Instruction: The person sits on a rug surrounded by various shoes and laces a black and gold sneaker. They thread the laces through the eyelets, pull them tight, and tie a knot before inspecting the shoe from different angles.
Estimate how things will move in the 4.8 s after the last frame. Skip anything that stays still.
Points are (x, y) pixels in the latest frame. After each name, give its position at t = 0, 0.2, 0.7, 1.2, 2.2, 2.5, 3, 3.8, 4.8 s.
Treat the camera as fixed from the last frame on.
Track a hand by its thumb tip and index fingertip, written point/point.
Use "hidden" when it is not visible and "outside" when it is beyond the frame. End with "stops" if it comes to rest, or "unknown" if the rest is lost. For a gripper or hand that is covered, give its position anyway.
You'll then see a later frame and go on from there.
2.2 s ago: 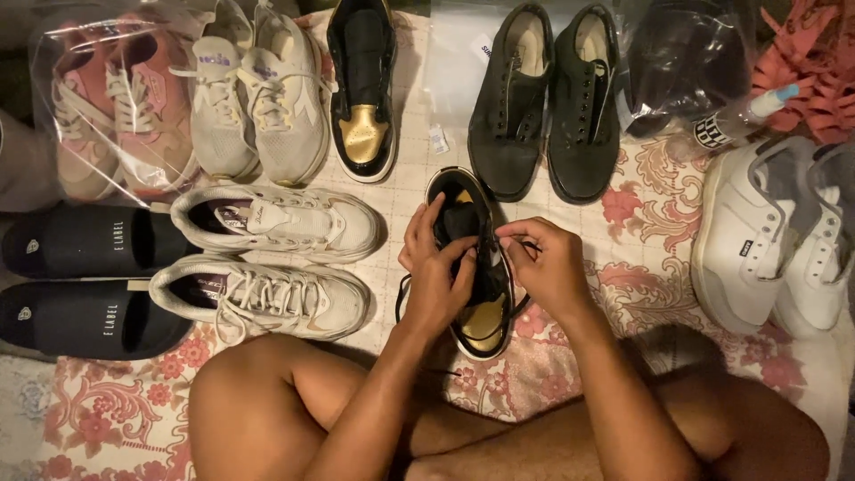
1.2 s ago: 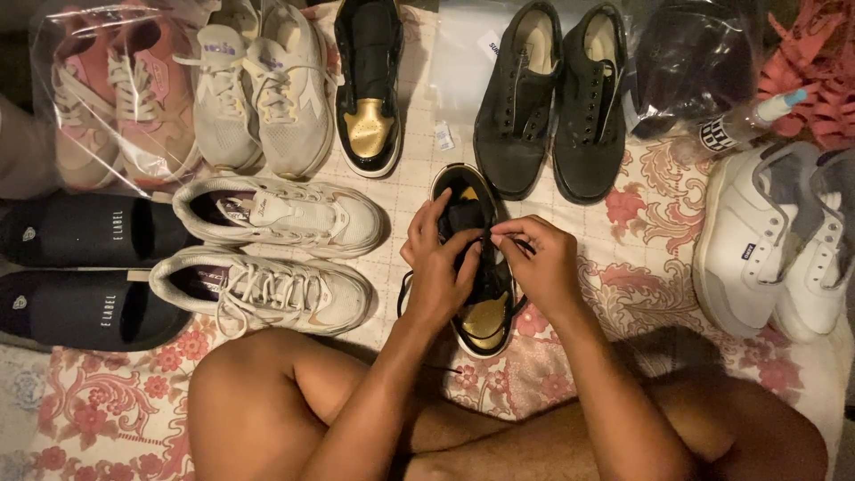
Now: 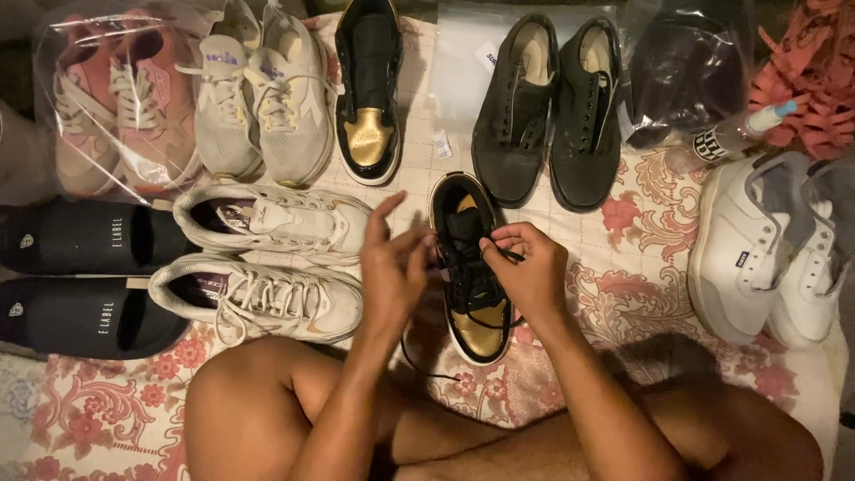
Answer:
black shoelace: (470, 267) (450, 255) (482, 270) (506, 246) (504, 248) (505, 253) (490, 260) (495, 257) (487, 258)
left hand: (428, 238)/(432, 231) (384, 235)/(385, 226) (464, 281)/(469, 265) (465, 263)/(464, 266) (475, 244)/(469, 247) (470, 245)/(466, 250) (431, 241)/(435, 242) (470, 241)/(470, 231) (452, 243)/(450, 245)
right hand: (485, 241)/(496, 238) (485, 242)/(497, 238) (494, 246)/(507, 238) (586, 199)/(565, 199) (576, 213)/(568, 200) (563, 220)/(560, 202) (546, 221)/(541, 207) (531, 228)/(528, 213) (521, 235)/(518, 220)

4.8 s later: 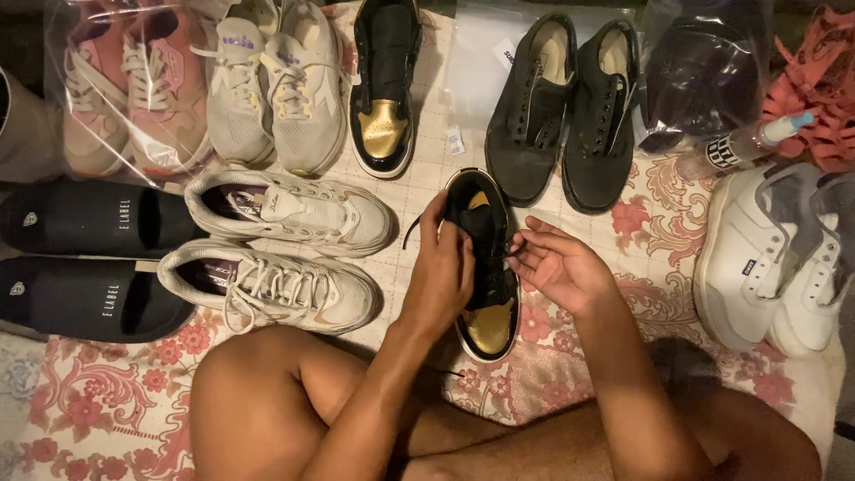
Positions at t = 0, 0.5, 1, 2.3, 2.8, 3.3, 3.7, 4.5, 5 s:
black and gold sneaker: (482, 265) (483, 264) (483, 264) (481, 264) (479, 258) (479, 267) (482, 261) (504, 279) (492, 278)
black shoelace: (497, 257) (485, 259) (495, 262) (482, 268) (457, 285) (484, 290) (492, 289) (522, 404) (509, 388)
left hand: (466, 240)/(463, 242) (443, 231)/(447, 233) (485, 244)/(488, 235) (460, 249)/(452, 247) (528, 353)/(521, 328) (471, 273)/(451, 261) (489, 295)/(480, 299) (468, 357)/(466, 340) (487, 285)/(427, 238)
right hand: (530, 235)/(528, 220) (516, 242)/(516, 229) (517, 246)/(520, 230) (494, 233)/(511, 220) (502, 280)/(499, 291) (512, 314)/(518, 322) (511, 315)/(522, 325) (470, 295)/(539, 229) (475, 291)/(496, 256)

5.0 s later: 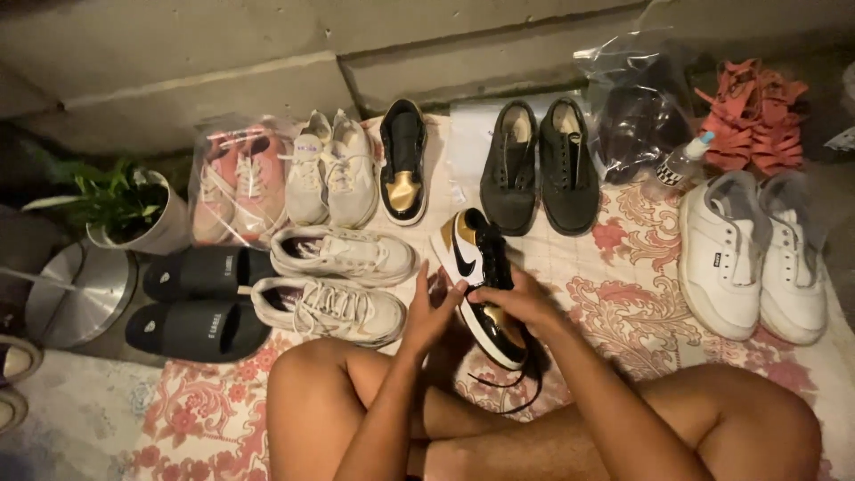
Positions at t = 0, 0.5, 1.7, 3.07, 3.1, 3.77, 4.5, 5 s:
black and gold sneaker: (481, 287) (459, 294) (452, 280) (439, 282) (439, 283) (457, 325) (460, 323) (464, 324)
black shoelace: (505, 379) (504, 392) (483, 365) (470, 357) (471, 358) (459, 331) (460, 336) (466, 332)
left hand: (469, 282)/(431, 262) (440, 269)/(413, 242) (444, 255)/(429, 222) (440, 306)/(429, 297) (435, 310)/(429, 296) (444, 308)/(438, 298) (452, 314)/(449, 309) (449, 305)/(452, 303)
right hand: (469, 299)/(487, 277) (437, 298)/(477, 252) (462, 270)/(478, 235) (449, 299)/(456, 291) (450, 298)/(457, 290) (469, 295)/(473, 288) (477, 303)/(476, 301) (483, 295)/(484, 295)

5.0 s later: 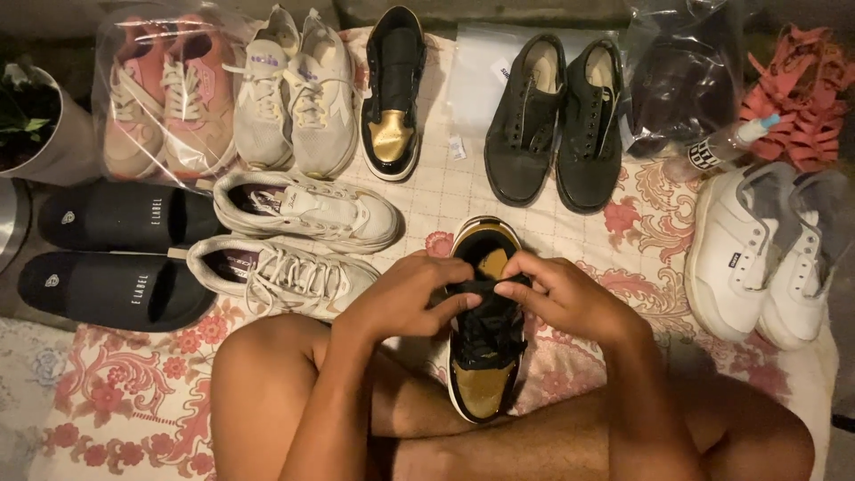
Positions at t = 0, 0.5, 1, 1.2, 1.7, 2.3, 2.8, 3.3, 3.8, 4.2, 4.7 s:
black and gold sneaker: (485, 321) (489, 325) (489, 324) (485, 273) (491, 244) (486, 240) (497, 242) (497, 231) (493, 232) (494, 232) (489, 224)
black shoelace: (486, 330) (489, 325) (490, 324) (506, 362) (494, 357) (496, 359) (497, 357) (501, 359) (499, 357) (494, 354) (491, 350)
left hand: (472, 301)/(472, 295) (484, 280)/(463, 289) (483, 274)/(465, 290) (492, 292)/(471, 280) (476, 307)/(462, 299) (468, 294)/(467, 289) (486, 283)/(467, 282) (487, 277)/(469, 279) (481, 269)/(458, 281) (484, 279)/(461, 289) (482, 273)/(468, 276)
right hand: (508, 285)/(506, 283) (517, 264)/(513, 280) (508, 275)/(506, 278) (514, 277)/(516, 275) (499, 311)/(511, 296) (499, 307)/(496, 289) (504, 284)/(517, 294) (499, 273)/(509, 284) (496, 267)/(506, 283) (497, 268)/(514, 292) (503, 269)/(505, 277)

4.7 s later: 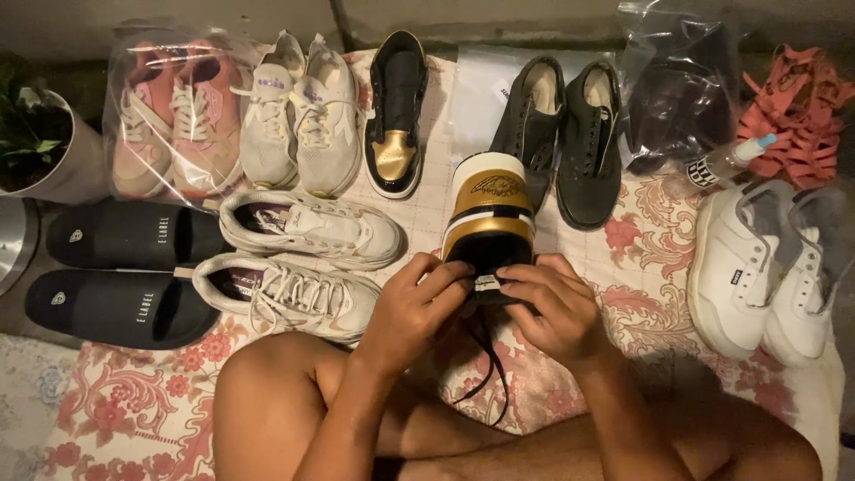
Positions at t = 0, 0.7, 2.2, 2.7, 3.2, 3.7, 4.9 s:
black and gold sneaker: (489, 242) (467, 240) (485, 268) (487, 278) (485, 280) (497, 252) (442, 266)
black shoelace: (492, 367) (487, 363) (472, 345) (476, 347) (475, 351) (484, 334) (465, 332)
left hand: (482, 291)/(468, 293) (472, 298)/(437, 287) (471, 275)/(441, 280) (476, 266)/(457, 274) (468, 257)/(453, 271) (478, 274)/(458, 269) (396, 225)/(414, 246)
right hand: (503, 286)/(505, 294) (507, 262)/(523, 205) (500, 264)/(504, 226) (495, 287)/(493, 261) (487, 285)/(490, 268) (489, 318)/(518, 246) (422, 360)/(439, 263)

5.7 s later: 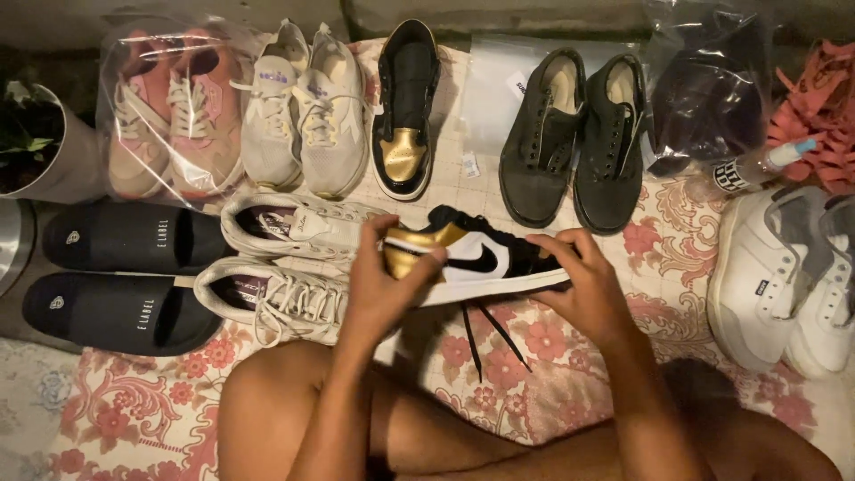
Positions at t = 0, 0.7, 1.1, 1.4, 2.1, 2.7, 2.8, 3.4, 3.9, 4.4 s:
black and gold sneaker: (470, 262) (498, 259) (515, 264) (518, 266) (518, 261) (498, 259) (499, 258) (509, 261) (526, 259) (533, 279)
black shoelace: (484, 330) (477, 347) (494, 333) (495, 336) (488, 243) hidden hidden hidden hidden hidden
left hand: (450, 255)/(399, 218) (489, 269)/(484, 230) (511, 281)/(502, 237) (517, 286)/(489, 224) (521, 281)/(477, 209) (502, 271)/(486, 214) (511, 286)/(494, 220) (532, 304)/(534, 239) (504, 269)/(496, 231) (523, 292)/(517, 235)
right hand: (526, 290)/(528, 239) (491, 329)/(499, 247) (565, 283)/(573, 265) (569, 275)/(576, 264) (537, 278)/(575, 247) (523, 286)/(553, 247) (526, 289)/(551, 251) (540, 293)/(563, 257) (590, 276)/(609, 220) (582, 305)/(582, 247)

